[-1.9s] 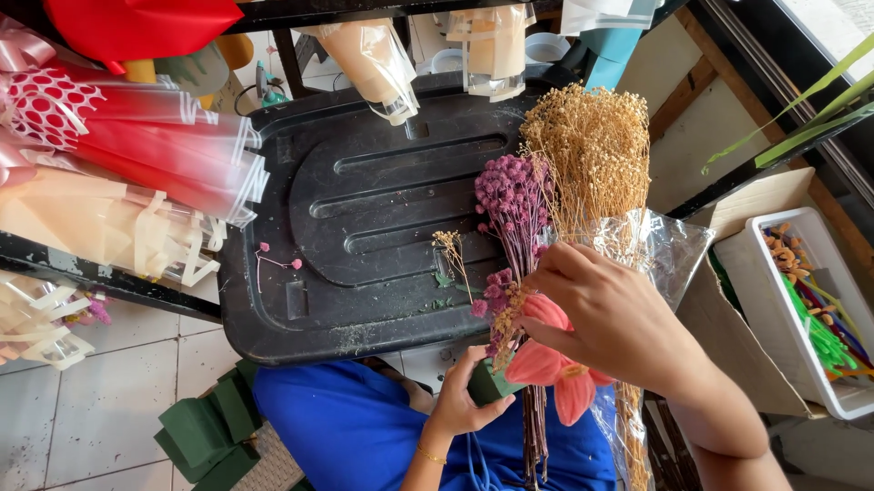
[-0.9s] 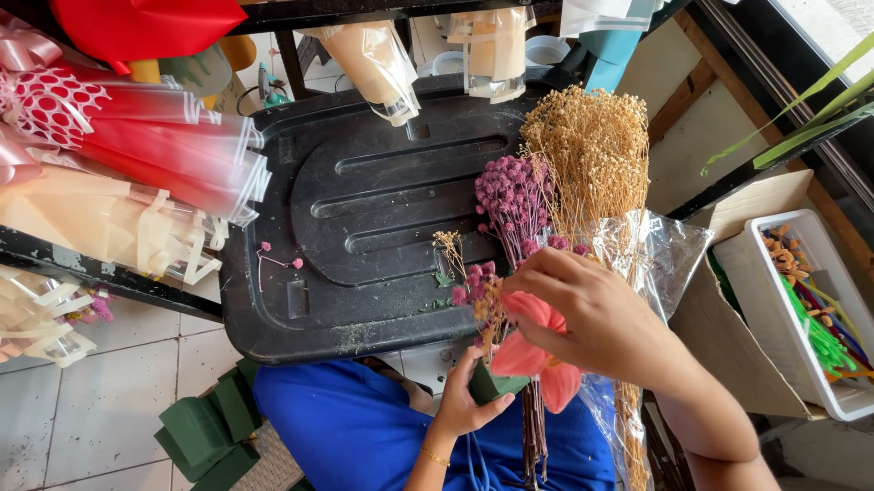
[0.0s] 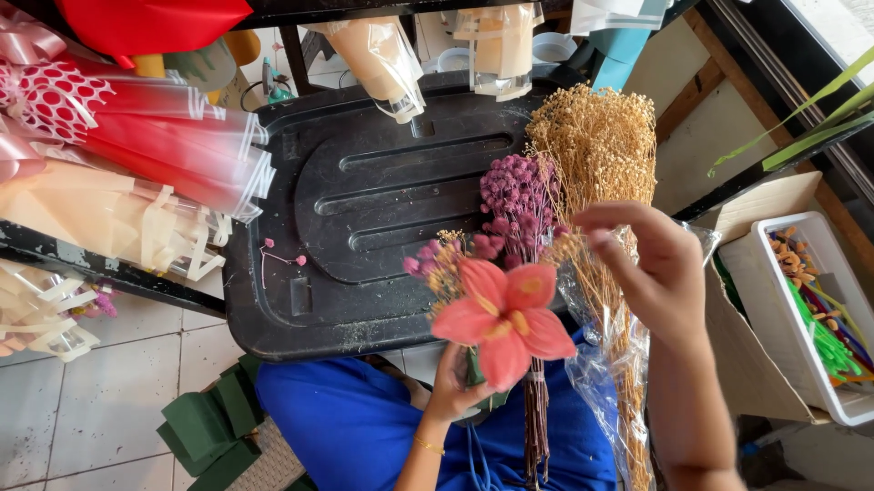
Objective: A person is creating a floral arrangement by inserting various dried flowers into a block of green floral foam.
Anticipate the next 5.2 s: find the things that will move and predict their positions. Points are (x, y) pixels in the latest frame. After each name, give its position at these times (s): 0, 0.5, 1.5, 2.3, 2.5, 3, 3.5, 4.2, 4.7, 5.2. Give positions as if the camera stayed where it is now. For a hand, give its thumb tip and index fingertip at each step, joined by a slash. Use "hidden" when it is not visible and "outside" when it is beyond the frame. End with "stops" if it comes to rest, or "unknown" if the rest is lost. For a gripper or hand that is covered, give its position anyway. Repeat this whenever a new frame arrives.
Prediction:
green foam block with pink lily and dried flowers: (494, 325) (487, 298) (498, 319) (490, 328) (490, 330) (471, 329) (470, 330) (481, 332) (475, 325) (476, 323)
left hand: (494, 384)/(479, 326) (469, 348)/(459, 303) (467, 338)/(461, 353) (475, 332)/(473, 320) (472, 337)/(465, 315) (434, 330)/(438, 316) (429, 331)/(417, 317) (422, 332)/(422, 325) (420, 315)/(418, 306) (439, 321)/(427, 294)
right hand: (589, 235)/(580, 221) (481, 378)/(488, 320) (484, 388)/(501, 361) (483, 409)/(485, 356) (481, 411)/(486, 345) (476, 401)/(484, 342) (474, 394)/(487, 348) (472, 402)/(481, 385) (466, 407)/(466, 359) (465, 411)/(465, 360)

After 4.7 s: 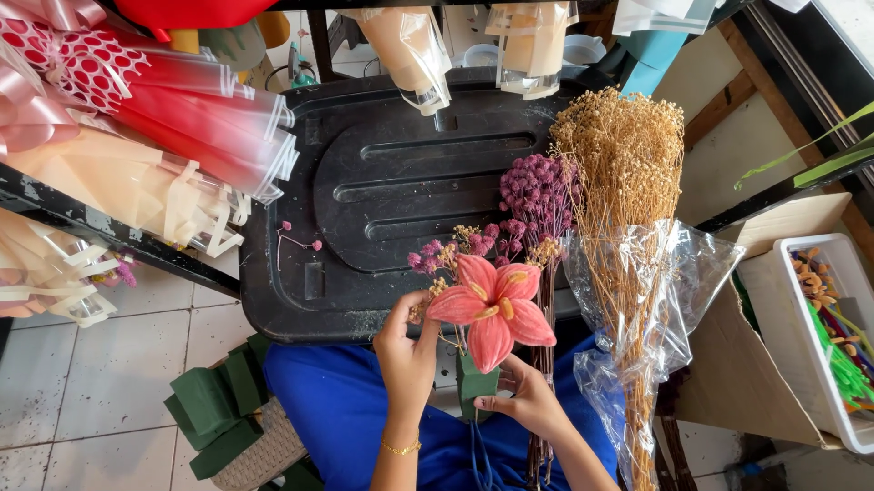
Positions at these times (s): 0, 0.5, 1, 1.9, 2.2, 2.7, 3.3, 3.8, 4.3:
left hand: (435, 307)/(433, 298) (453, 314)/(444, 287) (445, 318)/(453, 294) (425, 343)/(418, 331) (432, 330)/(411, 305) (431, 324)/(419, 318) (430, 328)/(417, 314) (427, 329)/(413, 302) (436, 340)/(427, 332)
right hand: (472, 403)/(475, 355) (471, 406)/(474, 356) (479, 411)/(479, 380) (473, 408)/(476, 369) (474, 405)/(476, 352) (474, 404)/(481, 366) (476, 404)/(480, 361) (474, 405)/(476, 375) (474, 390)/(486, 343)

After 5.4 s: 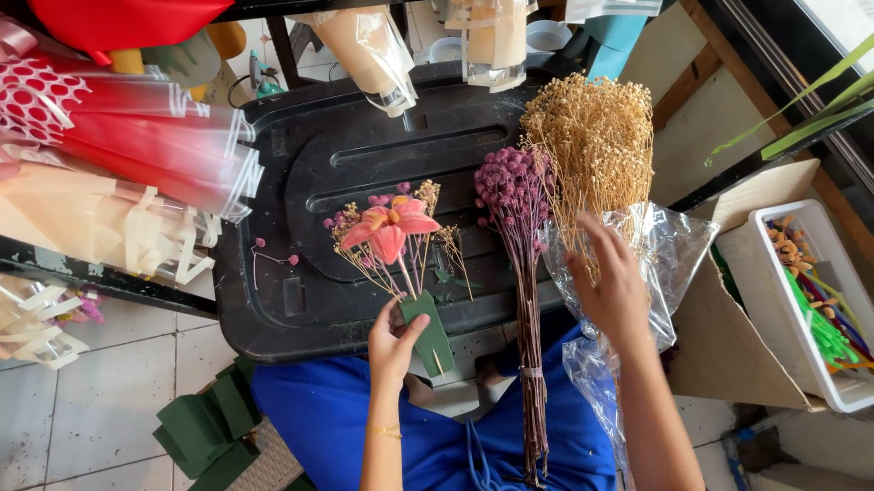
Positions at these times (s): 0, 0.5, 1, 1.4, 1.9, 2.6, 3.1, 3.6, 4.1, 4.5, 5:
golden dried flower sprig: hidden hidden hidden hidden (645, 132) (588, 158) (573, 166) (565, 183) (546, 250) (556, 299) (482, 235)
left hand: (429, 315)/(403, 293) (409, 293)/(386, 285) (405, 306)/(374, 291) (401, 308)/(370, 291) (491, 272)/(487, 251) (607, 197)/(605, 182) (594, 195)/(592, 183) (588, 212)/(589, 212) (593, 226)/(594, 226) (583, 239)/(591, 245) (548, 237)/(546, 236)
right hand: (570, 254)/(577, 220) (574, 253)/(578, 260) (571, 216)/(569, 210) (576, 210)/(578, 213) (616, 202)/(619, 197) (606, 216)/(617, 205) (611, 209)/(608, 208) (602, 219)/(606, 210) (600, 218)/(605, 207) (595, 214)/(600, 205) (608, 210)/(625, 189)

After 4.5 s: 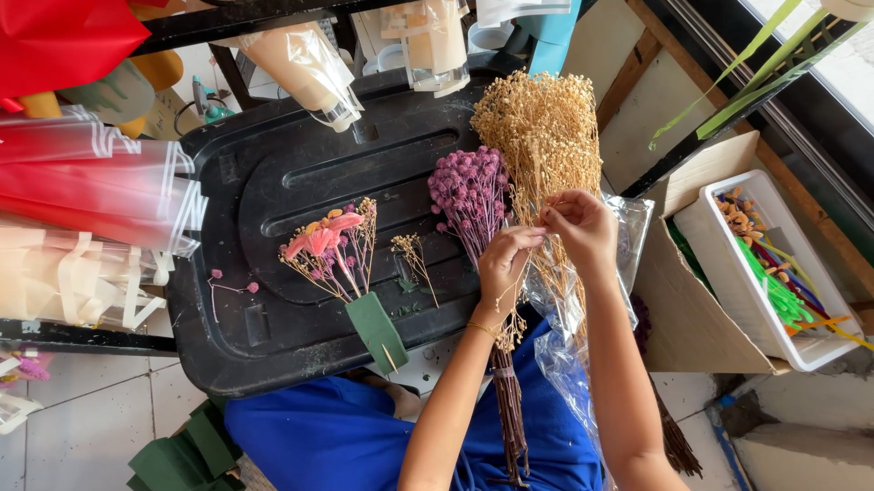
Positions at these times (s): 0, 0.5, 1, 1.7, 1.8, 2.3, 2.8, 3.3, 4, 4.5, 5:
green foam block with pink lily and dried flowers: (347, 276) (347, 276) (347, 276) (347, 276) (347, 276) (347, 276) (347, 276) (347, 276) (347, 276) (360, 288) (439, 341)
golden dried flower sprig: (516, 300) (434, 244) (406, 245) (439, 249) (417, 264) (437, 272) (426, 288) (454, 278) (483, 264) (499, 236) (556, 172)
left hand: (535, 237)/(543, 243) (499, 240)/(498, 239) (464, 258)/(460, 255) (455, 314)/(451, 315) (445, 332)/(446, 334) (428, 344)/(438, 344) (417, 331)/(413, 315) (421, 342)/(420, 349) (359, 314)/(336, 308) (418, 343)/(386, 307) (434, 371)/(399, 334)
right hand: (545, 211)/(550, 202) (557, 206)/(571, 184) (481, 274)/(478, 267) (439, 298)/(436, 296) (431, 310)/(429, 312) (423, 314)/(419, 310) (423, 324)/(423, 323) (443, 302)/(439, 308) (458, 289)/(457, 289) (480, 255)/(479, 248) (480, 238)/(480, 222)

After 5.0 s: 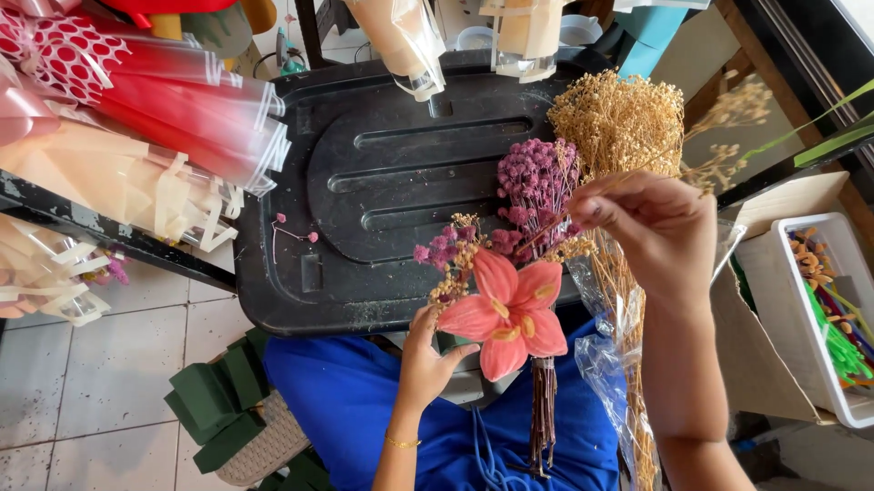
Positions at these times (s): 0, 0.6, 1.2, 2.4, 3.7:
green foam block with pink lily and dried flowers: (492, 316) (495, 270) (491, 267) (493, 262) (488, 259)
golden dried flower sprig: (683, 157) (527, 144) (514, 125) (539, 120) (505, 156)
left hand: (477, 346)/(448, 305) (492, 331)/(463, 285) (493, 329)/(467, 281) stops
right hand: (583, 212)/(583, 198) (518, 191)/(521, 182) (509, 169)/(501, 159) (525, 158)/(518, 147) (509, 198)/(500, 197)

